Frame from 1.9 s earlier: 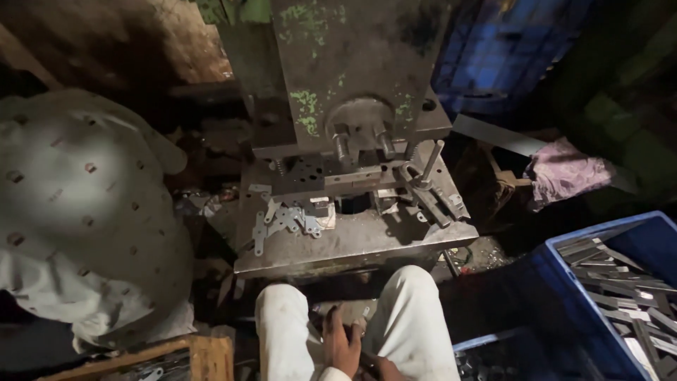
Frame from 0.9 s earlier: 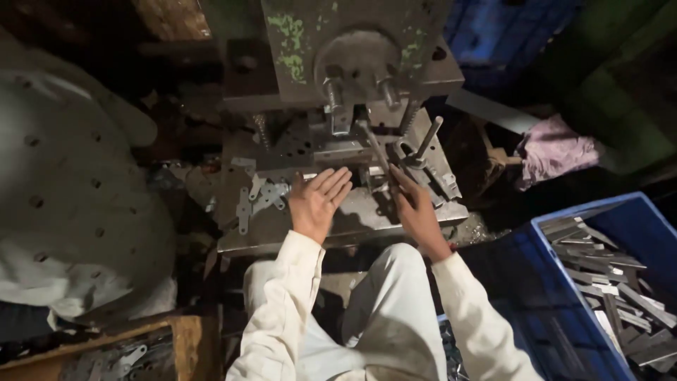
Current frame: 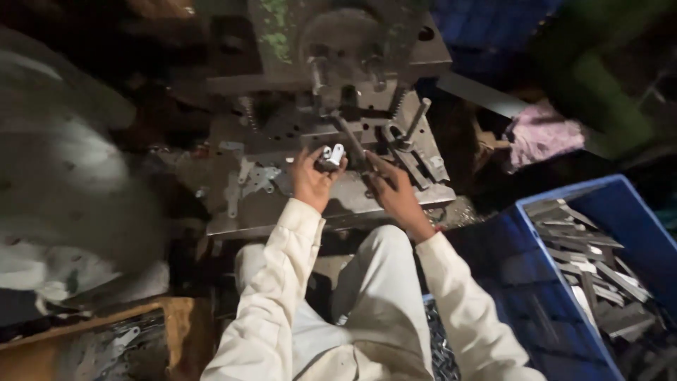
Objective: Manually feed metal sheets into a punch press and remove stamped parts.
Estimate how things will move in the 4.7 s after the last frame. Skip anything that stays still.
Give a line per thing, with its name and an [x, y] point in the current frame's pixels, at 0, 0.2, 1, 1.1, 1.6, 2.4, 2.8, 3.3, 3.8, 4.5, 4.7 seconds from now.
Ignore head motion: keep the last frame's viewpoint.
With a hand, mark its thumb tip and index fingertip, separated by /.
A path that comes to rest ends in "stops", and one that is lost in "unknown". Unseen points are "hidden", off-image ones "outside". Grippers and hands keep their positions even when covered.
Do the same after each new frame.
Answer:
thin metal rod tool: [352, 143] [364, 208] [343, 306] [343, 306] [348, 316] [332, 301] [340, 303] [342, 313] [338, 309] stops
U-shaped stamped metal bracket: [331, 157] [332, 177] [515, 331] hidden hidden hidden hidden hidden hidden hidden hidden
grey metal blank with holes: [233, 194] [233, 194] [233, 194] [233, 194] [233, 194] [233, 194] [213, 206] [262, 226] [266, 216] [267, 197] [300, 165]
left hand: [303, 151]/[326, 150] [311, 168]/[329, 165] [529, 334]/[517, 304] [528, 350]/[513, 310] [336, 246]/[332, 237] [253, 244]/[249, 230] [248, 226]/[241, 221] [258, 219]/[248, 215] [271, 226]/[262, 208] [281, 208]/[282, 201] [297, 171]/[301, 159]
right hand: [374, 178]/[370, 156] [368, 240]/[367, 219] [348, 326]/[356, 309] [353, 329]/[355, 310] [349, 335]/[345, 316] [335, 322]/[337, 305] [346, 324]/[347, 304] [346, 326]/[345, 307] stops

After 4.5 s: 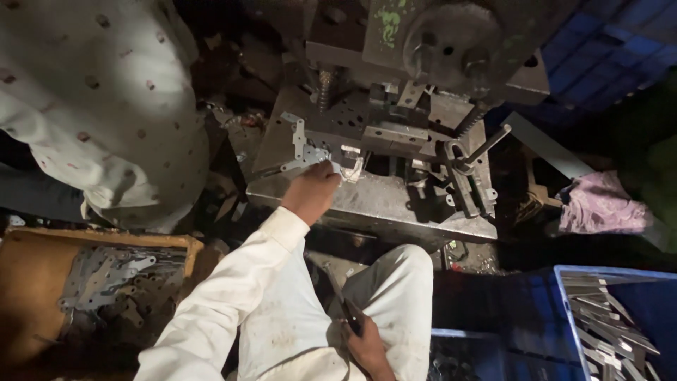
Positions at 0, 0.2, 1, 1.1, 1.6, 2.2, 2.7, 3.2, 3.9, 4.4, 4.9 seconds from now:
thin metal rod tool: [344, 302] [345, 304] [343, 303] [344, 303] [343, 303] [351, 323] [371, 256] [399, 157] [389, 162] [361, 233] [344, 274]
grey metal blank with holes: [334, 168] [378, 150] hidden hidden hidden [398, 109] stops
left hand: [331, 188]/[334, 181] [362, 158]/[371, 148] [399, 130]/[400, 117] [403, 137]/[403, 113] [410, 156]/[406, 118] [359, 287]/[355, 268] [329, 260]/[318, 245] [339, 267]/[330, 248] [338, 269]/[328, 251] [335, 273]/[329, 256] [341, 271]/[339, 262]
right hand: [343, 324]/[346, 304] [344, 324]/[347, 304] [343, 323]/[348, 304] [343, 322]/[347, 303] [345, 323]/[347, 305] [340, 324]/[343, 313] [369, 300]/[374, 275] [405, 209]/[405, 163] [389, 216]/[397, 177] unknown

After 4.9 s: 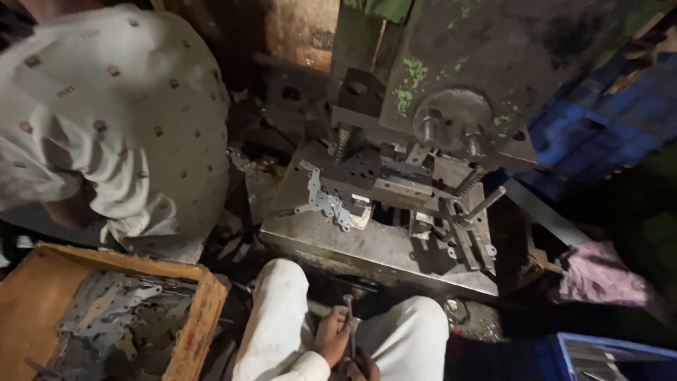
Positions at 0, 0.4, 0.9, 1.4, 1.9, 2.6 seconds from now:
thin metal rod tool: [350, 328] [348, 331] [349, 334] [358, 320] [445, 209] [442, 206]
left hand: [350, 323]/[347, 313] [351, 324]/[345, 310] [354, 329]/[347, 318] [357, 322]/[353, 309] [367, 211]/[394, 219] [369, 193]/[398, 203]
right hand: [347, 359]/[353, 344] [348, 363]/[350, 346] [352, 368]/[358, 351] [361, 366]/[369, 355] [449, 245]/[454, 225] [444, 233]/[444, 213]

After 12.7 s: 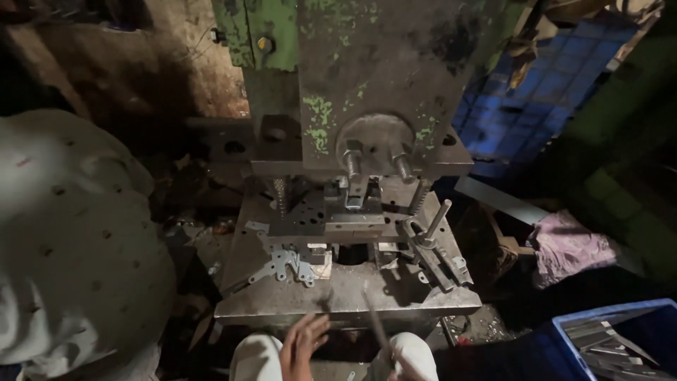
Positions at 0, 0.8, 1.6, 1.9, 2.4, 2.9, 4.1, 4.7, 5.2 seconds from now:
thin metal rod tool: hidden [382, 224] [382, 239] [372, 239] hidden hidden outside hidden hidden
U-shaped stamped metal bracket: [355, 198] [355, 198] [343, 214] [330, 251] [436, 374] outside hidden hidden hidden
grey metal blank with holes: hidden hidden hidden hidden hidden hidden [274, 279] [347, 297] [354, 297]
left hand: [302, 328]/[310, 315] [312, 231]/[350, 234] [303, 239]/[339, 235] [309, 233]/[335, 234] [422, 330]/[445, 348] outside/[477, 375] [251, 287]/[254, 282] [328, 301]/[321, 293] [344, 323]/[347, 301]

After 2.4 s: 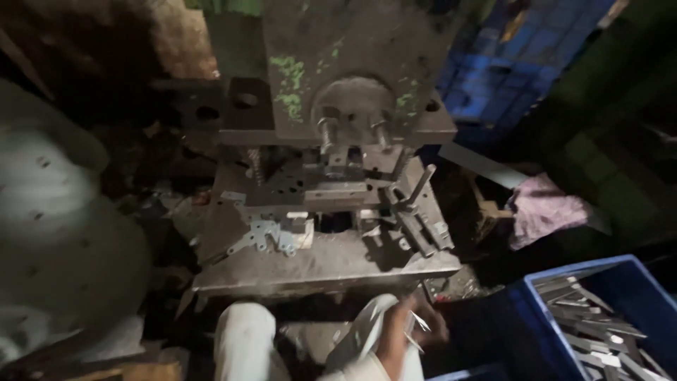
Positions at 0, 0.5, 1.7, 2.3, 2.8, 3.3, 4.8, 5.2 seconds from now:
U-shaped stamped metal bracket: [417, 330] [454, 342] hidden hidden hidden hidden hidden hidden
grey metal blank with holes: hidden hidden [254, 241] [331, 257] [338, 257] [320, 256] [346, 169] [346, 169]
left hand: [405, 290]/[427, 307] [462, 349]/[457, 330] [229, 249]/[232, 245] [311, 261]/[305, 253] [328, 282]/[331, 260] [320, 267]/[327, 255] [352, 318]/[345, 295] [338, 333]/[333, 318]

